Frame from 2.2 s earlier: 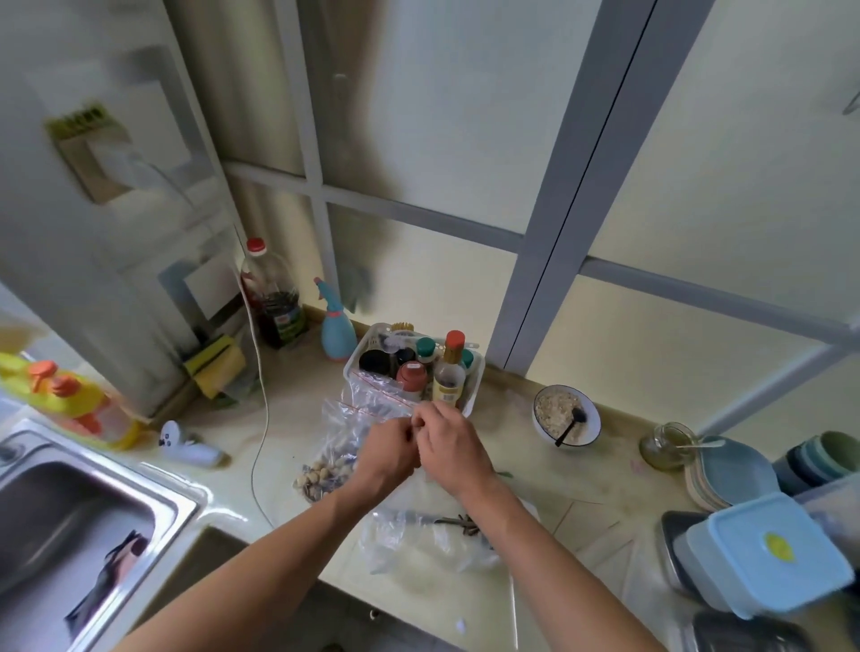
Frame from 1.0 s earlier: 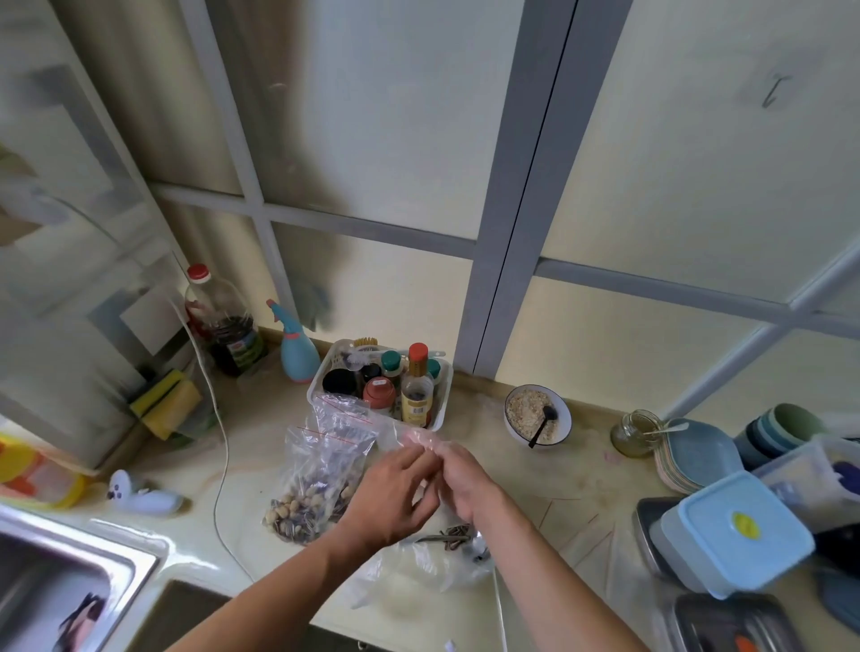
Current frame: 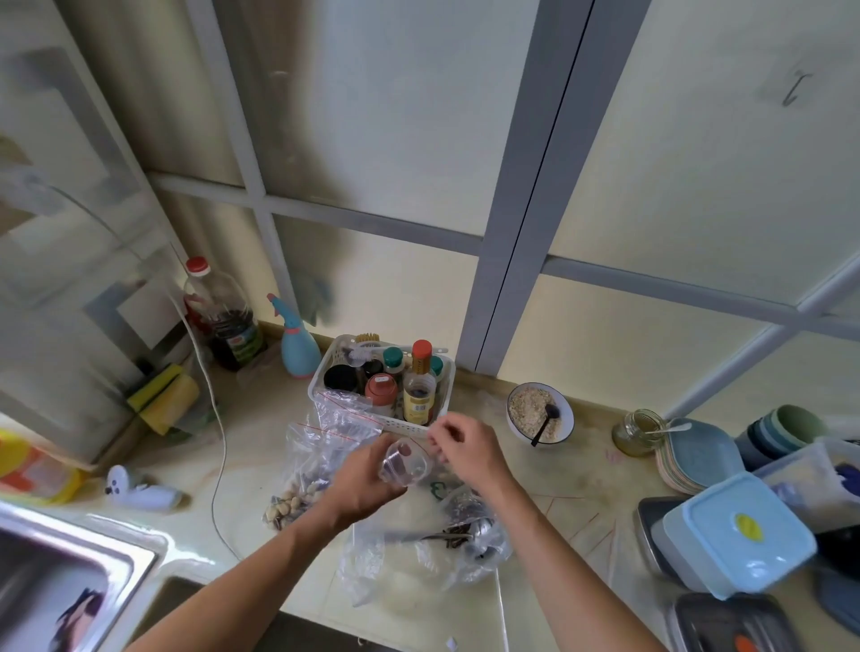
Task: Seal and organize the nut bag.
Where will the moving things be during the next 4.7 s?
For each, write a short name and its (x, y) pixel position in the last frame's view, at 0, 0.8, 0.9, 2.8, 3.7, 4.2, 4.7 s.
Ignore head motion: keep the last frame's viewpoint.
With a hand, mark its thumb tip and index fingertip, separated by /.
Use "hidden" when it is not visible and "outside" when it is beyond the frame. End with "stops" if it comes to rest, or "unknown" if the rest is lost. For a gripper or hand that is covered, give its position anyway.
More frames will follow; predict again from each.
small clear zip bag: (406, 461) hidden hidden hidden hidden hidden (432, 508)
translucent white plastic bag of nuts with green print: (430, 540) (435, 502) (440, 497) (443, 522) (456, 513) (463, 500) (436, 493)
metal spoon: (433, 536) (439, 530) (447, 520) (460, 510) (508, 510) (494, 526) (486, 514)
left hand: (414, 481)/(408, 453) (394, 507)/(387, 492) (389, 487)/(384, 476) (420, 479)/(420, 494) (423, 496)/(420, 491) (442, 493)/(428, 476) (407, 499)/(402, 493)
right hand: (434, 430)/(428, 444) (477, 548)/(475, 536) (484, 550)/(486, 539) (476, 530)/(476, 531) (519, 495)/(514, 505) (493, 512)/(492, 533) (487, 510)/(495, 506)

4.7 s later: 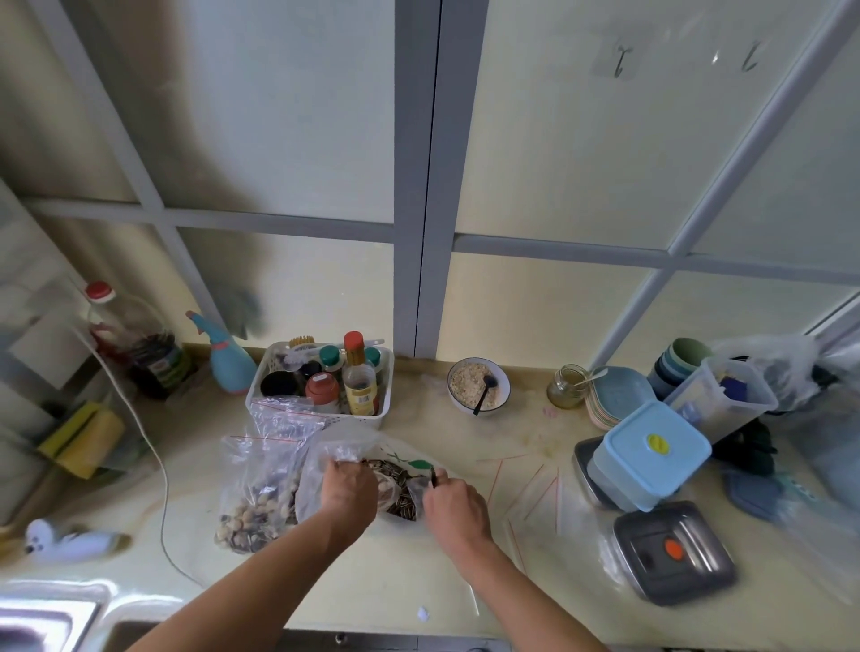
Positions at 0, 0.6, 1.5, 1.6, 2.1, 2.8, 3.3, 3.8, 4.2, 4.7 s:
small clear zip bag: (384, 489) (369, 495) (385, 476) (391, 476) (437, 483) (416, 477) (403, 489) (379, 496) (396, 491) (395, 458)
translucent white plastic bag of nuts with green print: (386, 473) (346, 468) (389, 436) (395, 439) (416, 426) (411, 431) (390, 476) stops
metal spoon: (433, 480) (432, 483) (430, 479) (430, 475) (462, 480) (460, 486) (458, 478) (465, 470) (451, 460) (432, 461)
left hand: (358, 485)/(354, 482) (345, 480)/(343, 464) (363, 455)/(366, 445) (366, 452)/(374, 442) (415, 475)/(422, 471) (386, 452)/(398, 444) (401, 505)/(403, 464) (370, 493)/(349, 459) (399, 524)/(401, 485) (414, 480)/(389, 434)
right hand: (435, 477)/(443, 474) (432, 474)/(433, 492) (429, 475)/(429, 494) (427, 479)/(428, 492) (438, 494)/(435, 497) (456, 482)/(443, 490) (460, 470)/(446, 482) (473, 456)/(452, 473) (450, 446)/(434, 470) (408, 455)/(398, 454)

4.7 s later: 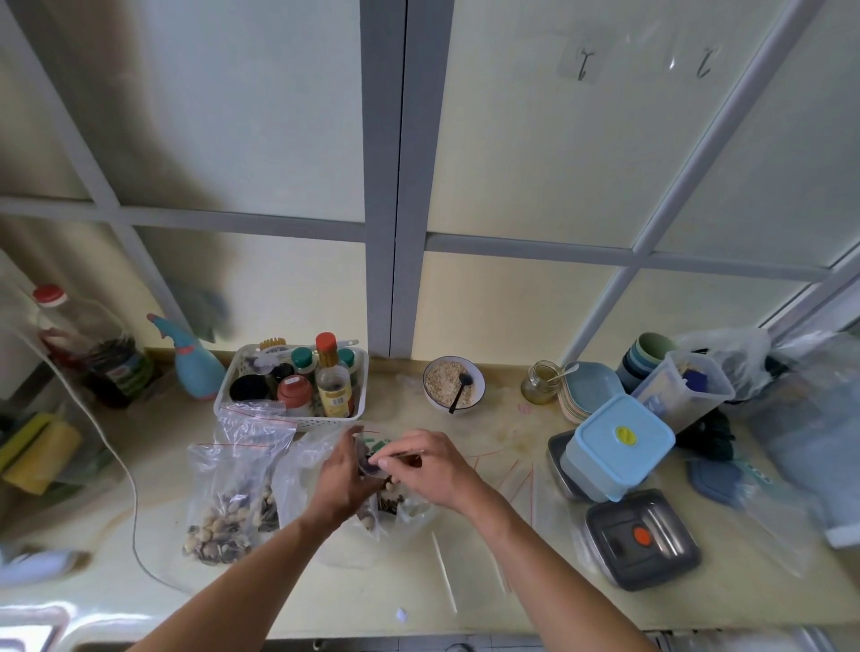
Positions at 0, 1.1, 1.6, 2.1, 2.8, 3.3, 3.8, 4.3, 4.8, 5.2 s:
small clear zip bag: (370, 460) (351, 501) hidden hidden hidden hidden hidden hidden (374, 485) (384, 484)
translucent white plastic bag of nuts with green print: (370, 504) (355, 486) (345, 473) (344, 457) (413, 450) (438, 453) (396, 446) (385, 457) (372, 461) (360, 453)
metal spoon: (407, 461) (423, 443) (409, 461) (404, 477) (448, 468) (480, 462) (463, 468) (461, 467) (466, 449) (448, 438)
left hand: (389, 481)/(363, 435) (358, 480)/(348, 492) unknown
right hand: (382, 457)/(372, 456) (436, 420)/(430, 442) (414, 456)/(404, 471) (400, 479)/(389, 490) (422, 503)/(424, 497) (455, 476)/(447, 479) (456, 464)/(443, 485) (469, 454)/(448, 471) (489, 432)/(460, 449) (457, 418)/(435, 443)

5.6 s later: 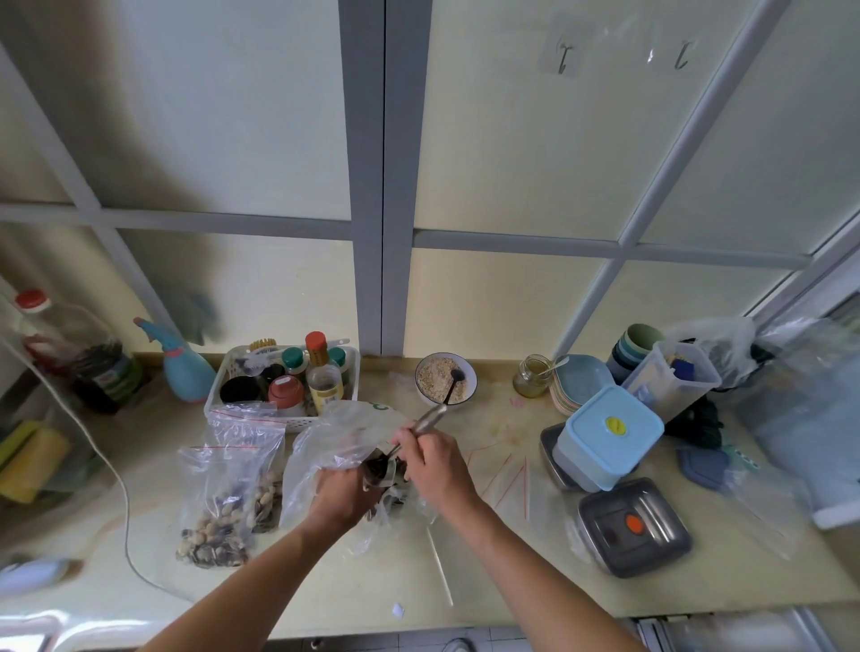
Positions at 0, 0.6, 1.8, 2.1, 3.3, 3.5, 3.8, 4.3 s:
translucent white plastic bag of nuts with green print: (349, 450) (350, 459) (356, 440) (361, 435) (411, 530) (423, 525) (426, 538) (434, 540)
metal spoon: (414, 432) (392, 488) (412, 471) (409, 474) (413, 460) (435, 472) (442, 464) (456, 465)
left hand: (382, 480)/(374, 470) (379, 473)/(355, 444) (337, 439)/(312, 412) (357, 488)/(343, 439) (377, 491)/(373, 483) (382, 496)/(374, 491) (406, 501)/(398, 490) (392, 503)/(389, 491)
right hand: (403, 425)/(398, 448) (375, 479)/(367, 477) (411, 465)/(410, 476) (411, 479)/(398, 472) (425, 474)/(429, 477) (449, 468)/(442, 463) (427, 470)/(420, 489) (462, 481)/(466, 486)

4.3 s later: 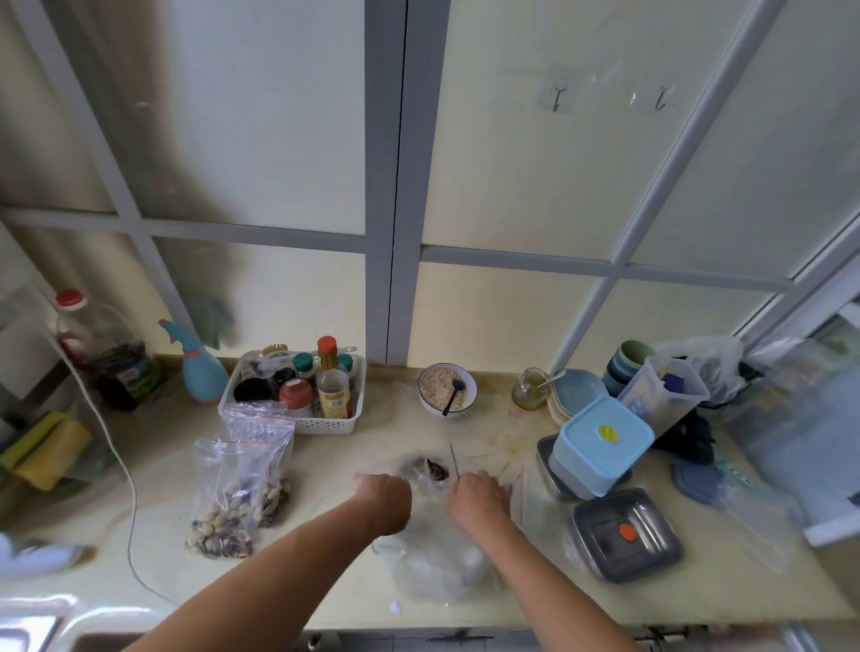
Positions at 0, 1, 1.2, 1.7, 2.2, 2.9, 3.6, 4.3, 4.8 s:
small clear zip bag: hidden (404, 543) (380, 537) (378, 538) (375, 510) (372, 470) (365, 481) (389, 456) (443, 445)
translucent white plastic bag of nuts with green print: (433, 535) (419, 516) (387, 522) (384, 529) (377, 515) (356, 515) (342, 515) (354, 503) (431, 486)
metal spoon: (456, 465) (406, 457) (408, 467) (407, 472) (438, 460) (403, 478) (389, 492) (401, 495) (426, 488)
left hand: (393, 498)/(391, 488) (404, 522)/(393, 515) (388, 512)/(380, 508) (371, 507)/(364, 491) (351, 499)/(344, 491) (359, 471)/(353, 467) (341, 475)/(341, 463) (377, 433)/(374, 431) (435, 435)/(427, 424)
right hand: (461, 480)/(465, 487) (403, 455)/(411, 461) (404, 457)/(401, 468) (401, 452)/(407, 474) (461, 482)/(451, 477) (406, 471)/(402, 481) (389, 496)/(383, 488) (384, 488)/(385, 505) (412, 489)/(403, 510)

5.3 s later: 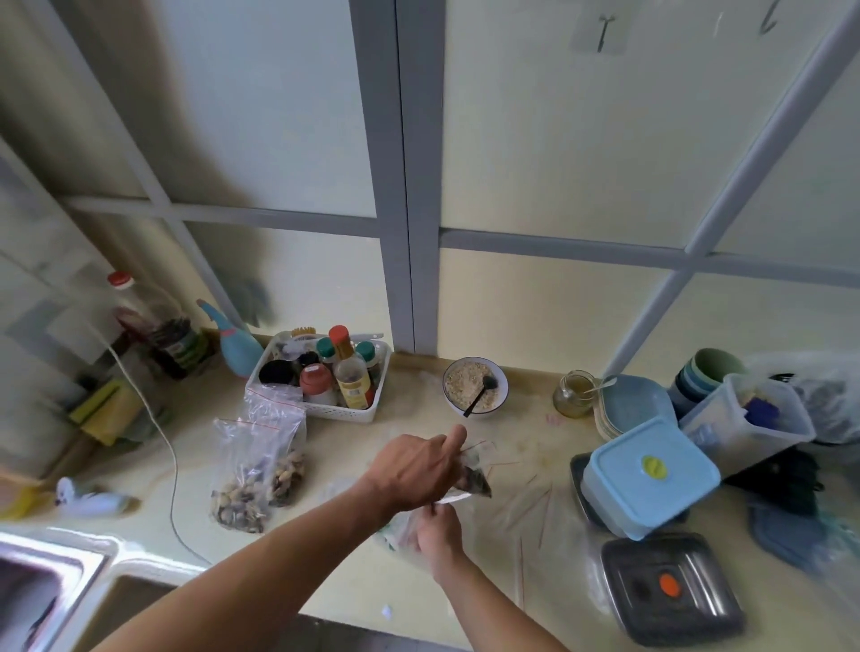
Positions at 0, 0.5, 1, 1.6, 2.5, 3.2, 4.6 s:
small clear zip bag: (473, 475) (419, 477) (349, 527) (338, 539) (348, 515) (345, 503) (358, 492)
translucent white plastic bag of nuts with green print: (395, 527) (379, 525) (358, 520) (351, 512) (337, 494) (337, 494) (352, 506)
metal spoon: (446, 500) (427, 494) (416, 490) (417, 464) (382, 466) (348, 533) (407, 481)
left hand: (462, 457)/(451, 442) (395, 465)/(402, 440) (327, 512)/(332, 492) (330, 507)/(333, 481) (356, 519)/(341, 477) (340, 503)/(344, 476) (327, 484)/(332, 467)
right hand: (424, 502)/(412, 518) (418, 491)/(408, 504) (421, 484)/(406, 494) (434, 446)/(412, 466) (381, 453)/(368, 474) (347, 540)/(334, 530) (410, 476)/(406, 481)

